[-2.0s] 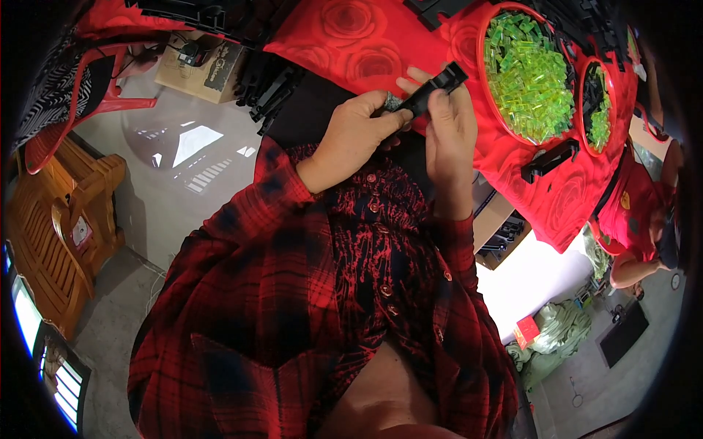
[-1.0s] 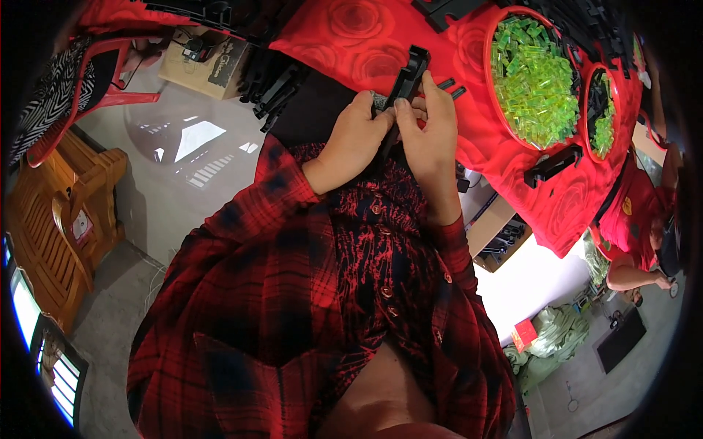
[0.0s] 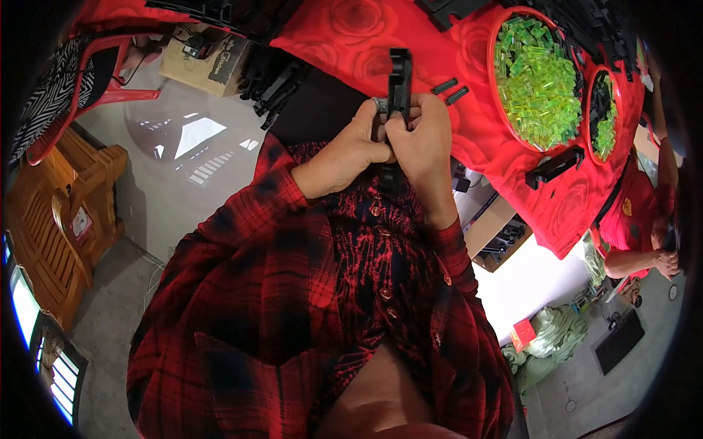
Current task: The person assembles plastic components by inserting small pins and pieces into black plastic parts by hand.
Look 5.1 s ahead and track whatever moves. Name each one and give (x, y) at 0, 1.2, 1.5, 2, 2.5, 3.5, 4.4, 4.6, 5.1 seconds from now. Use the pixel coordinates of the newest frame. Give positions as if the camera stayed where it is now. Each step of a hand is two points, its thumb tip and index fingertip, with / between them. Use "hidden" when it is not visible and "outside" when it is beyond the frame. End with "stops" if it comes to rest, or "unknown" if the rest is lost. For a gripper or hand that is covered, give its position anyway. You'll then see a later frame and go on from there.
long black plastic part: (399, 99) (391, 103) (391, 105) (391, 94) (394, 83) (423, 77) (399, 104) (402, 116) (398, 107)
left hand: (393, 151)/(400, 109) (384, 108)/(388, 98) (388, 117)/(393, 108) (386, 106)/(383, 104) (387, 98)/(383, 96) (400, 96)/(411, 85) (377, 123)/(383, 122) (384, 136)/(374, 123) (379, 130)/(373, 115)
right hand: (394, 118)/(407, 106) (392, 124)/(390, 118) (390, 126)/(383, 119) (391, 124)/(398, 101) (387, 133)/(402, 93) (393, 115)/(412, 81) (416, 148)/(423, 131) (401, 139)/(404, 131) (391, 127)/(395, 121)

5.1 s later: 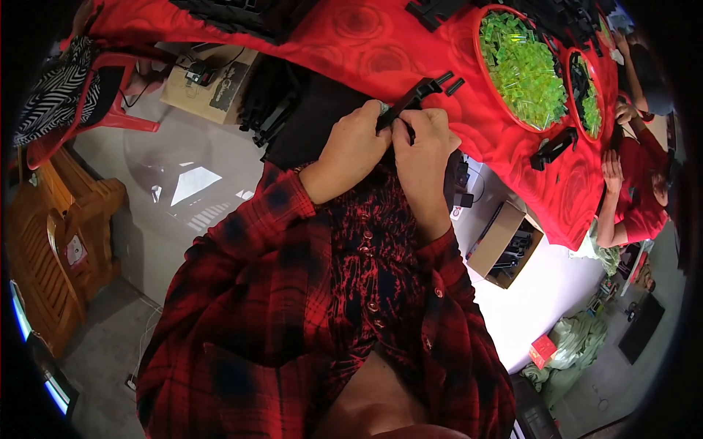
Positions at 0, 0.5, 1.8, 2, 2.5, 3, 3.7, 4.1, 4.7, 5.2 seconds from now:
long black plastic part: (402, 105) (403, 106) (407, 104) (406, 105) (409, 109) (408, 105) (412, 100) (413, 107) (417, 104) (408, 57)
left hand: (386, 131)/(378, 117) (393, 133)/(402, 115) (388, 121)/(380, 114) (389, 123)/(382, 114) (394, 118)/(384, 122) (395, 117)/(390, 125) (399, 114)/(385, 122) (400, 116)/(384, 123) (403, 114)/(388, 125) (395, 67)/(380, 69)
right hand: (397, 125)/(401, 119) (401, 123)/(406, 116) (401, 122)/(405, 117) (400, 120)/(406, 118) (439, 106)/(460, 94) (418, 94)/(444, 77) (408, 106)/(451, 85) (428, 104)/(466, 93) (441, 87)/(441, 76) (511, 61)/(516, 58)

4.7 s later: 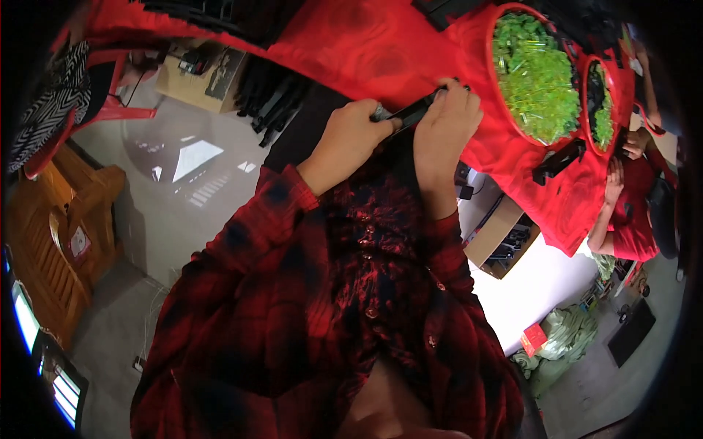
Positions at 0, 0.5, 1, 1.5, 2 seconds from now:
long black plastic part: (413, 111) (406, 60) (410, 70) stops
left hand: (398, 122)/(381, 131) (390, 73)/(374, 73) (392, 80)/(375, 74) stops
right hand: (440, 94)/(441, 81) (519, 71)/(525, 66) (502, 54)/(520, 61) (497, 51)/(513, 58) (464, 50)/(458, 50)

